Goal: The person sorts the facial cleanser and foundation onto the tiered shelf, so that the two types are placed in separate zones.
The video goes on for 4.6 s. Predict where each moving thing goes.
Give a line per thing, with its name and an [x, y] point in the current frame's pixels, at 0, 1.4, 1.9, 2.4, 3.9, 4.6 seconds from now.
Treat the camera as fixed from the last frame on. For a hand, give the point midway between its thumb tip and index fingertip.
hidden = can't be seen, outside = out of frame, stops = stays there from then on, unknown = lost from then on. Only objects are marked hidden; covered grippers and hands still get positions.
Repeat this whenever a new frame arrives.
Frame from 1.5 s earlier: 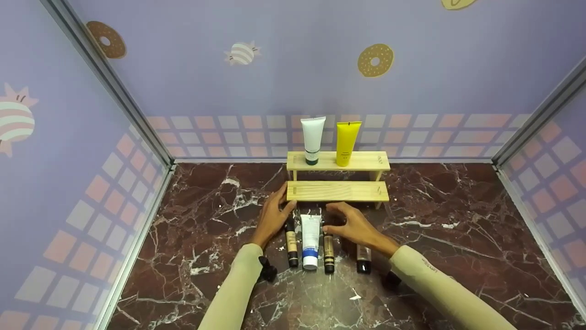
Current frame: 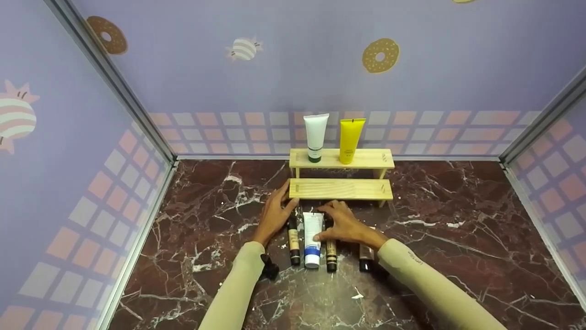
white cleanser tube with blue band: [312, 239] [317, 238] [317, 236] [320, 229] [329, 212] [344, 204]
right hand: [311, 220] [318, 222] [319, 221] [321, 214] [332, 200] [347, 193]

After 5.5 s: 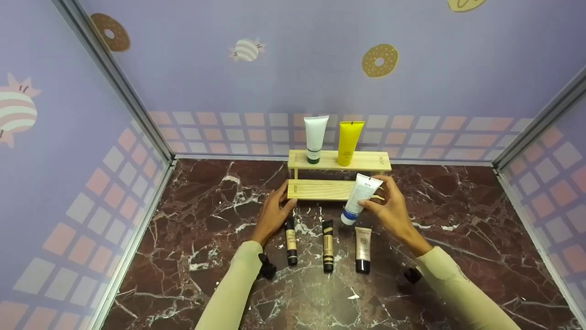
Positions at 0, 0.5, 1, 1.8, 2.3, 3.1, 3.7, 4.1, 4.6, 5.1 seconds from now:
white cleanser tube with blue band: [359, 198] [365, 193] [371, 187] [382, 170] [384, 160] [386, 145] [386, 139] [383, 140] stops
right hand: [362, 188] [367, 183] [373, 179] [382, 163] [386, 153] [387, 137] [386, 129] [384, 130] [382, 134] [386, 140]

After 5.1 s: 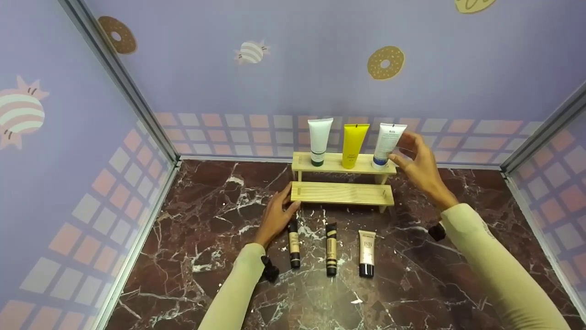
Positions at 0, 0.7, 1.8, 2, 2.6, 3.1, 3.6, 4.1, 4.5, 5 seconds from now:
right hand: [391, 142] [384, 169] [360, 195] [356, 201] [346, 215] [341, 222] [335, 226] [331, 230] [329, 229] [325, 229]

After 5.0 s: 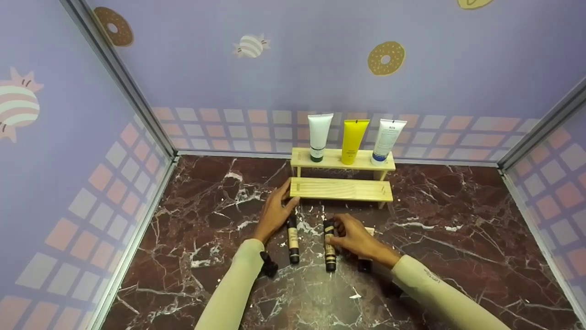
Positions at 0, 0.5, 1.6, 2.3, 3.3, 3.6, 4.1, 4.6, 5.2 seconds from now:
black and gold striped foundation tube: [330, 245] [329, 244] [335, 215] [332, 185] [323, 175] [318, 172] stops
right hand: [324, 225] [323, 225] [333, 201] [328, 178] [319, 168] [315, 165] [313, 170] [318, 173] [322, 189]

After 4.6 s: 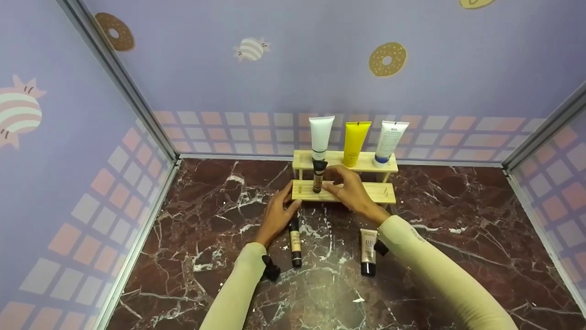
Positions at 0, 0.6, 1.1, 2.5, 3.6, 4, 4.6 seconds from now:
black foundation tube with beige label: [296, 241] [296, 241] [296, 241] [296, 241] [298, 245] [307, 246] [306, 244]
right hand: [320, 175] [324, 192] [319, 211] [296, 227] [292, 229] [304, 230] [309, 226]

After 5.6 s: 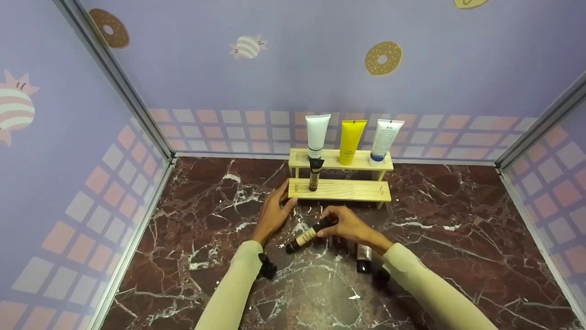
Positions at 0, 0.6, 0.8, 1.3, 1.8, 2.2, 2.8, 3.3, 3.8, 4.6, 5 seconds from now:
black foundation tube with beige label: [309, 234] [327, 217] [333, 211] [344, 196] [347, 184] [347, 177] stops
right hand: [317, 226] [332, 207] [339, 201] [347, 187] [347, 173] [345, 166] [346, 163] [344, 165] [345, 167] [356, 190] [361, 203]

